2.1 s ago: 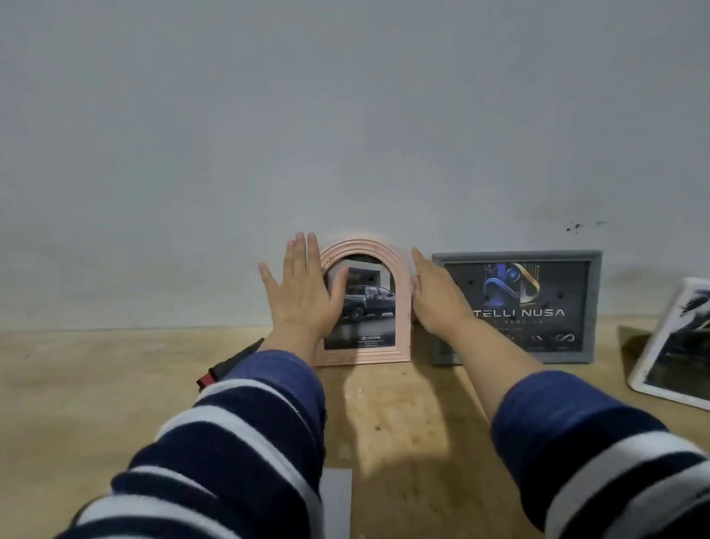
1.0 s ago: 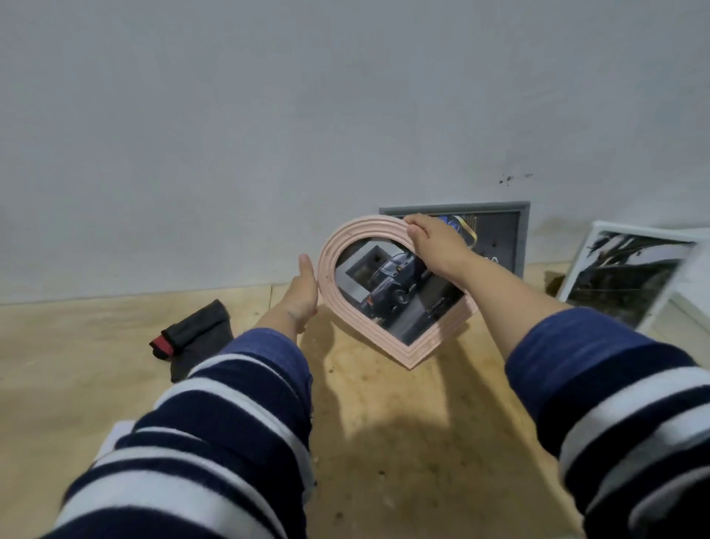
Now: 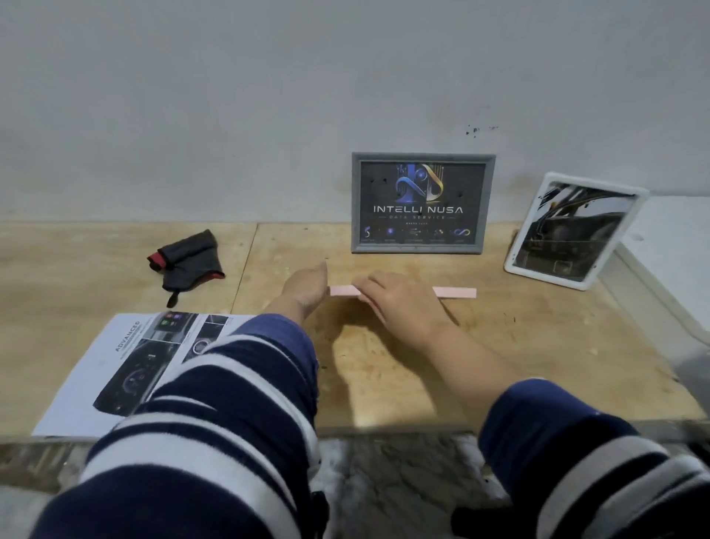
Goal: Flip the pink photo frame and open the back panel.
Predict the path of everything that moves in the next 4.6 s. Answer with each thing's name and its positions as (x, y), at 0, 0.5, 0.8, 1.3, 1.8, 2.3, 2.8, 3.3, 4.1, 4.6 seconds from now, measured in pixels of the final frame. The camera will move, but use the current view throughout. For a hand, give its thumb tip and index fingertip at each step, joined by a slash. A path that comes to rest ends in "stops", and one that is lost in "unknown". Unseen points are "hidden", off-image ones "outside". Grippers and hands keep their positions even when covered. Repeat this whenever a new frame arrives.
pink arched photo frame: (402, 292) (387, 340) (385, 342) (380, 341) (377, 339) (380, 334) (379, 336) (377, 338) (379, 342) (386, 344)
brown arched back panel: hidden (390, 340) (387, 342) (383, 341) (382, 338) (384, 332) (382, 330) (379, 331) (378, 337) (377, 329)
left hand: (321, 264)/(325, 282) (326, 343)/(328, 340) (323, 344)/(328, 340) (332, 345)/(313, 336) (322, 325)/(298, 325) (314, 308)/(327, 322) (316, 304)/(337, 309) (308, 307)/(323, 307) (312, 320)/(312, 324) (306, 315)/(306, 320)
right hand: (363, 294)/(358, 286) (367, 397)/(363, 386) (361, 392)/(364, 391) (437, 352)/(432, 342) (434, 350)/(433, 340) (444, 347)/(436, 334) (446, 352)/(437, 335) (444, 355)/(435, 333) (445, 357)/(441, 329) (438, 324)/(433, 310)

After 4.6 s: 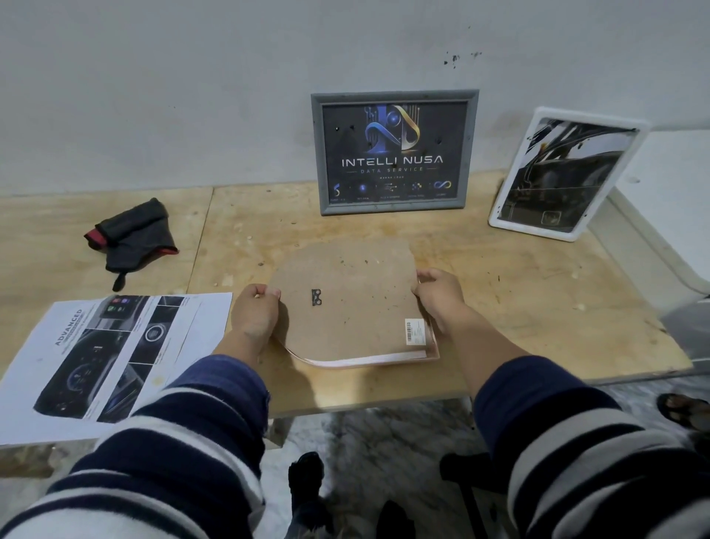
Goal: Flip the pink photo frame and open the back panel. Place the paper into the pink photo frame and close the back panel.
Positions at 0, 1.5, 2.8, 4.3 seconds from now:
brown arched back panel: (348, 300) (509, 295) (506, 286) (506, 286)
arched paper with black truck photo and white back: hidden (352, 307) (365, 301) (48, 315)
left hand: (271, 288)/(272, 293) (426, 277)/(414, 257) (334, 304)/(295, 282) outside
right hand: (417, 288)/(412, 273) (495, 293)/(503, 273) (418, 290)/(408, 293) (125, 308)/(132, 290)

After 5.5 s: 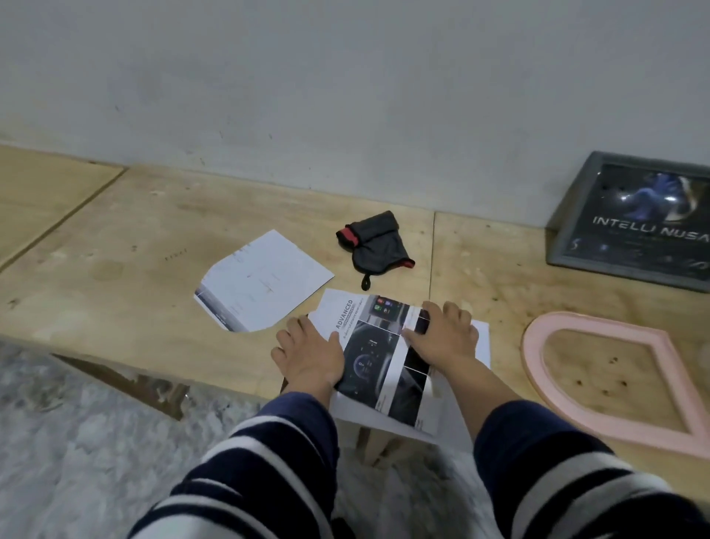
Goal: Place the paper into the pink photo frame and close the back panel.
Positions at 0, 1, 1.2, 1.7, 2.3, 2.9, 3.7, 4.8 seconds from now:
brown arched back panel: (704, 361) (704, 361) (704, 361) (704, 361) (704, 361) (704, 361) outside outside
car brochure paper with dashboard pictures: (383, 361) (381, 353) (401, 346) (433, 340) (579, 347) (645, 386) (669, 391) (706, 419)
large white paper sheet: (397, 369) (396, 364) (409, 350) (412, 336) (389, 331) stops
left hand: (331, 327)/(302, 317) (341, 327)/(331, 324) (356, 321)/(345, 321) (388, 315)/(348, 288) (504, 331)/(484, 315) (596, 388)/(560, 348) (689, 397)/(648, 352) outside
right hand: (404, 326)/(426, 301) (433, 330)/(456, 307) (454, 321)/(478, 312) (485, 346)/(485, 340) (645, 373)/(628, 368) (703, 384)/(695, 367) outside outside

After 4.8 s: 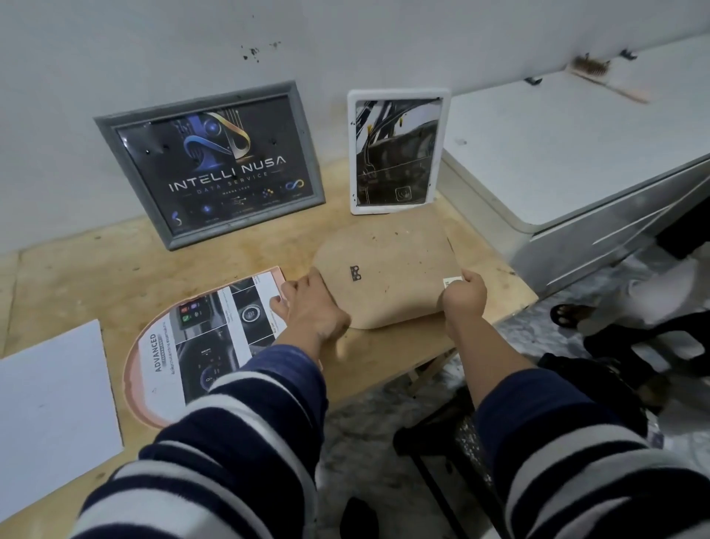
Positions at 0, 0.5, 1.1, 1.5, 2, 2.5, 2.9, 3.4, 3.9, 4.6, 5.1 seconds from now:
pink arched photo frame: (211, 350) (211, 350) (211, 350) (211, 350) (211, 350) (220, 354) (226, 352) (229, 351) (230, 350) (222, 351) (221, 354)
brown arched back panel: (388, 270) (292, 252) (218, 312) (231, 323) (234, 331) (238, 338) (243, 337) (247, 341) stops
left hand: (348, 314)/(321, 275) (257, 281)/(188, 260) (174, 389)/(77, 350) (184, 402)/(90, 352) (185, 409)/(119, 370) (188, 406)/(125, 376) (192, 404)/(128, 376) (198, 404)/(149, 388) (198, 403)/(149, 376) (141, 398)/(134, 371) (149, 407)/(131, 372)
right hand: (455, 288)/(458, 271) (373, 287)/(368, 262) (304, 326)/(298, 327) (317, 341)/(304, 340) (323, 346)/(311, 328) (320, 351)/(297, 329) (303, 325)/(293, 307) (289, 313)/(278, 289) (191, 349)/(201, 302) (160, 390)/(148, 331) (171, 401)/(148, 333)

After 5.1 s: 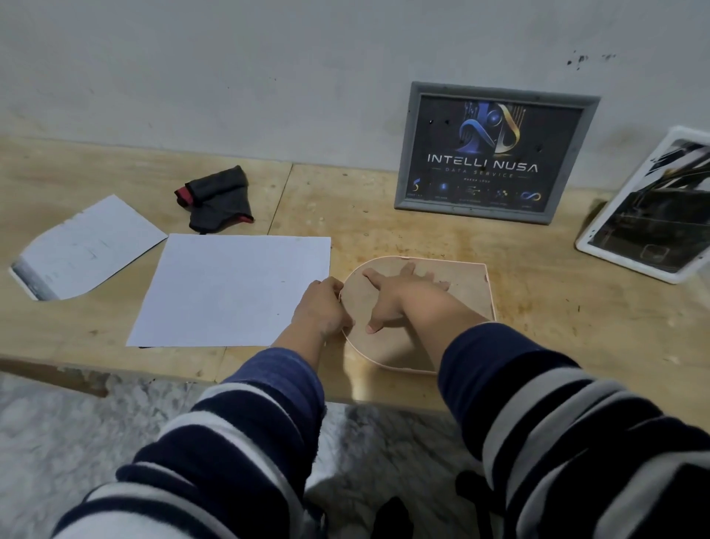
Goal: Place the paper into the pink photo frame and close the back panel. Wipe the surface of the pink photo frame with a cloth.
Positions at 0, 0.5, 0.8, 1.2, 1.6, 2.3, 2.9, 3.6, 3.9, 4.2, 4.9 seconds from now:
pink arched photo frame: (417, 315) (420, 312) (417, 309) (422, 313) (429, 315) (492, 226) (284, 236) (125, 225) (95, 216) (95, 216) (344, 259)
car brochure paper with dashboard pictures: hidden hidden hidden hidden hidden hidden (288, 235) (139, 228) (112, 222) (112, 222) (350, 261)
black and red cloth: (215, 200) (215, 200) (215, 200) (215, 200) (215, 200) (215, 200) (215, 200) (229, 191) (227, 201) (228, 184) (433, 243)
left hand: (350, 325)/(343, 290) (342, 315)/(341, 300) (342, 317)/(342, 301) (336, 312)/(342, 300) (342, 296)/(342, 301) (347, 218)/(350, 224) (222, 229)/(229, 231) (57, 217)/(90, 227) (35, 212)/(64, 225) (37, 212)/(63, 221) (290, 240)/(305, 255)
right hand: (370, 330)/(369, 267) (349, 299)/(363, 269) (352, 301)/(358, 268) (384, 358)/(386, 283) (384, 350)/(388, 323) (478, 221)/(472, 192) (337, 215)/(334, 208) (229, 194)/(245, 209) (207, 180)/(244, 193) (220, 170)/(226, 167) (421, 198)/(422, 199)

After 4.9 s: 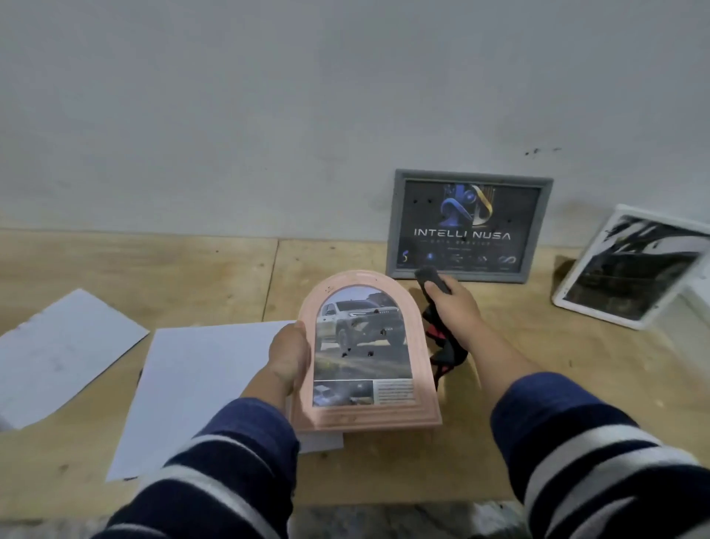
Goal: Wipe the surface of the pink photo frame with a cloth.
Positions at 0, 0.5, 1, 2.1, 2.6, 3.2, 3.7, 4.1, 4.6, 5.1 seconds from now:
pink arched photo frame: (364, 350) (408, 375) (408, 376) (405, 372) (408, 374) (421, 364) (417, 357) (418, 356) (426, 358) (437, 375)
car brochure paper with dashboard pictures: (363, 346) (407, 371) (406, 373) (406, 368) (409, 371) (422, 359) (415, 353) (417, 353) (426, 356) (437, 372)
black and red cloth: (440, 320) (473, 341) (423, 309) (490, 401) (501, 447) (532, 441) (508, 399) (482, 433) (464, 467) (525, 456)
left hand: (297, 329)/(314, 343) (350, 343)/(359, 357) (349, 342)/(360, 356) (349, 346)/(354, 355) (350, 345)/(358, 358) (368, 367)/(384, 357) (368, 370)/(371, 357) (365, 367)/(365, 354) (370, 363)/(372, 349) (380, 345)/(378, 355)
right hand: (426, 280)/(424, 277) (460, 311)/(442, 299) (429, 311)/(394, 295) (483, 433)/(470, 396) (495, 485)/(480, 436) (537, 418)/(522, 382) (507, 400)/(495, 364) (477, 453)/(467, 421) (464, 470)/(433, 446) (530, 431)/(514, 411)

